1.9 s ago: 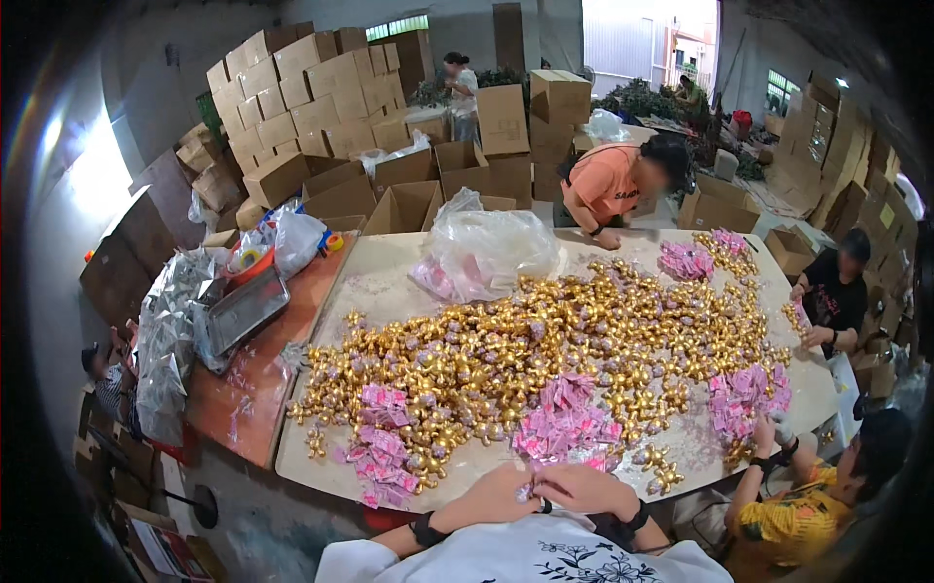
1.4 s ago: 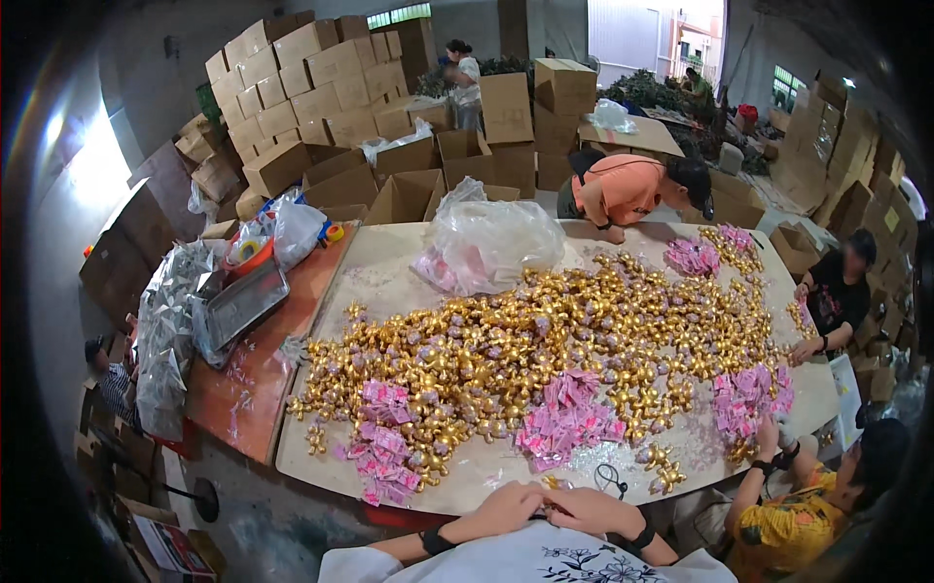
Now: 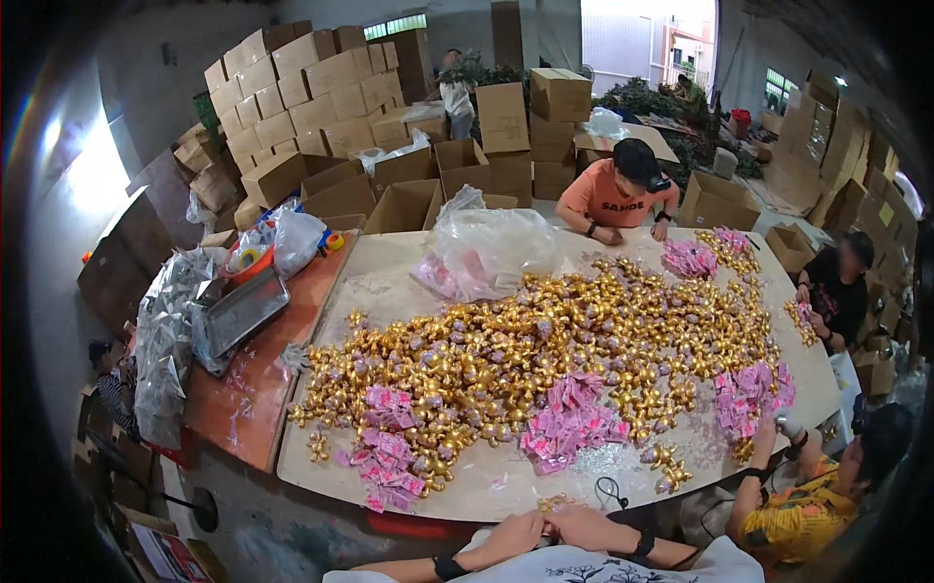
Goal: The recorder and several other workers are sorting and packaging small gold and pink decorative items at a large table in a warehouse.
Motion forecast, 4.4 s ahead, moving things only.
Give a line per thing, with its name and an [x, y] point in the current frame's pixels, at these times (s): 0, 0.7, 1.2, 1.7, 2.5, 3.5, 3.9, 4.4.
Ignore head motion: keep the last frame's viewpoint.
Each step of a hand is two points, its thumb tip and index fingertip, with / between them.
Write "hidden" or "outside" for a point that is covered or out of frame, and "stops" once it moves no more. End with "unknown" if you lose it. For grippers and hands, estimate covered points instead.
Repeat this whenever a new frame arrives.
left hand: [542, 517]/[537, 520] [536, 550]/[528, 557] [523, 546]/[517, 553] [519, 534]/[520, 508] [513, 534]/[520, 516] [523, 541]/[527, 520] stops
right hand: [553, 529]/[549, 524] [624, 521]/[621, 514] [509, 564]/[517, 569] [522, 521]/[521, 526] [521, 525]/[519, 534] [528, 527]/[536, 542] [523, 526]/[520, 544] [528, 535]/[520, 553]

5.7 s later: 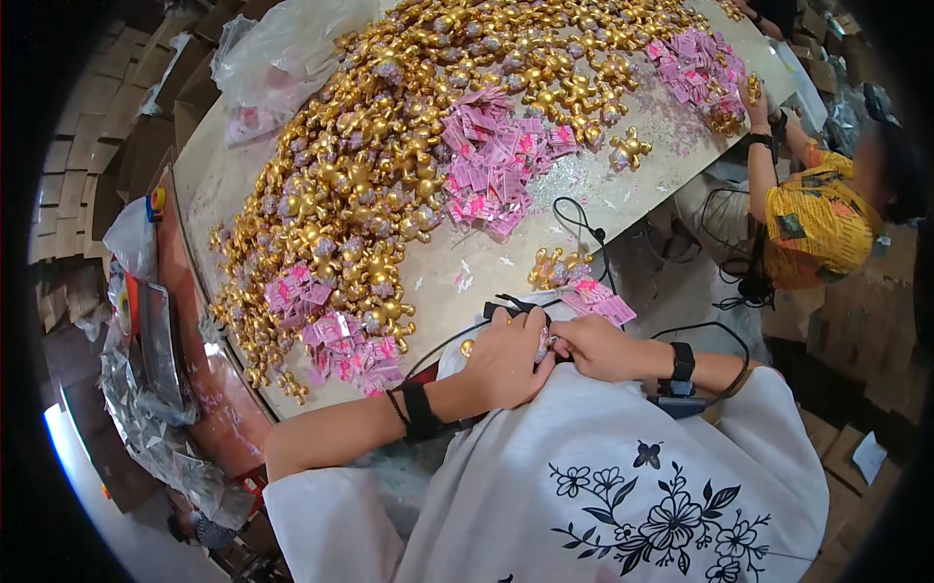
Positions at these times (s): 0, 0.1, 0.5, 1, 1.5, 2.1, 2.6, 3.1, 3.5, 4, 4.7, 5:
gold bear ornament with glittery ball: [537, 345] [540, 344] [535, 311] [524, 252] [506, 167] outside [517, 270] [496, 296] hidden hidden [329, 207] [313, 175]
pink hang tag with string: hidden hidden hidden hidden hidden [472, 159] [461, 213] hidden hidden hidden [384, 271] [329, 256]
left hand: [546, 356]/[536, 328] [547, 353]/[537, 326] [547, 353]/[533, 330] [539, 341]/[528, 318] [528, 285]/[507, 222] [483, 203]/[476, 136] [473, 206]/[477, 205] [451, 291]/[440, 251] [401, 302]/[367, 282] [402, 305]/[370, 285] [328, 233]/[340, 236] [317, 199]/[337, 186]
right hand: [564, 349]/[559, 347] [565, 347]/[562, 345] [557, 339]/[573, 349] [570, 337]/[575, 337] [584, 200]/[600, 261] [683, 21]/outside [534, 204]/[528, 201] [633, 307]/[616, 314] [678, 196]/[617, 169] [587, 162]/[570, 149] [636, 149]/[614, 212] [631, 152]/[620, 224]

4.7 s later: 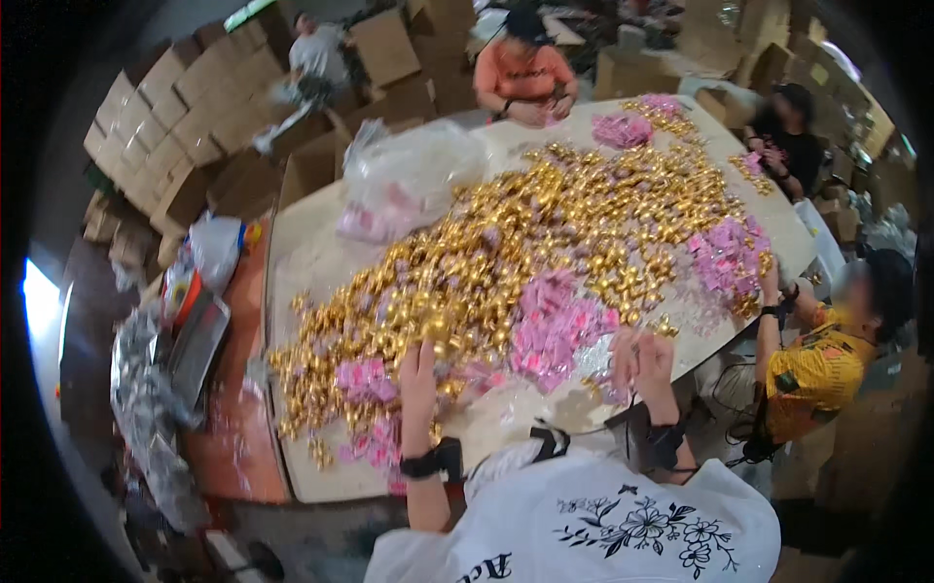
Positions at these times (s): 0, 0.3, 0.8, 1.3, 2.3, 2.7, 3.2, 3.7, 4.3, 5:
gold bear ornament with glittery ball: [433, 326] [443, 301] [488, 259] [604, 271] hidden hidden hidden hidden hidden hidden
gold bear ornament with glittery ball: hidden hidden hidden hidden hidden hidden [447, 368] [547, 461] [531, 450] [545, 476]
pink hang tag with string: [482, 379] [483, 350] [497, 342] [591, 256] stops
pink hang tag with string: hidden hidden hidden hidden hidden hidden [596, 378] [574, 419] [555, 423] hidden
left hand: [429, 344]/[432, 350] [443, 318]/[456, 315] [488, 274]/[495, 277] [597, 300]/[578, 278] [444, 378]/[419, 365] [452, 382]/[425, 370] [455, 371]/[433, 358] [556, 462]/[568, 438] [543, 446]/[549, 449] [569, 474]/[563, 464]
right hand: [652, 330]/[634, 371] [650, 332]/[637, 379] [647, 358]/[639, 408] [668, 364]/[646, 389] [630, 332]/[626, 377] [622, 327]/[618, 373] [614, 341]/[601, 377] [597, 403]/[590, 403] [564, 404]/[561, 419] [565, 463]/[573, 466]

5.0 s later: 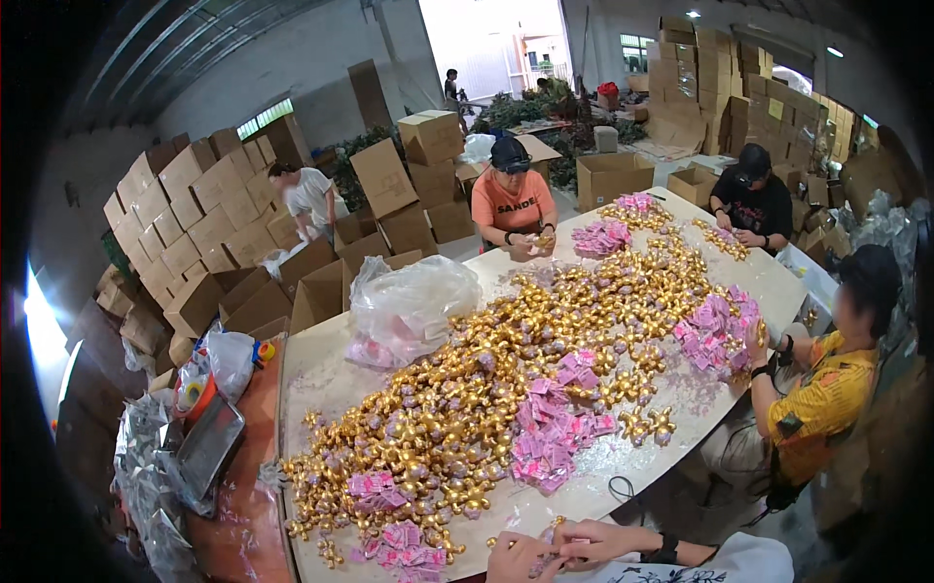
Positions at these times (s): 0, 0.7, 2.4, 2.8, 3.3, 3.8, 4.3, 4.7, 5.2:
gold bear ornament with glittery ball: [541, 561] hidden hidden hidden [553, 534] [560, 537] [565, 544] [571, 544] [542, 518]
left hand: [565, 557]/[556, 549] [594, 521]/[598, 531] [586, 533]/[553, 518] [584, 536]/[546, 519] [569, 541]/[556, 526] [568, 543]/[559, 519] [574, 549]/[561, 532] [575, 551]/[562, 534] [573, 540]/[558, 526]
right hand: [560, 549]/[570, 551] [603, 533]/[599, 534] [666, 443]/[658, 441] [570, 533]/[578, 538] [571, 536]/[572, 541] [583, 533]/[580, 533] [588, 537]/[590, 541] [576, 534]/[596, 541] [568, 530]/[589, 540]

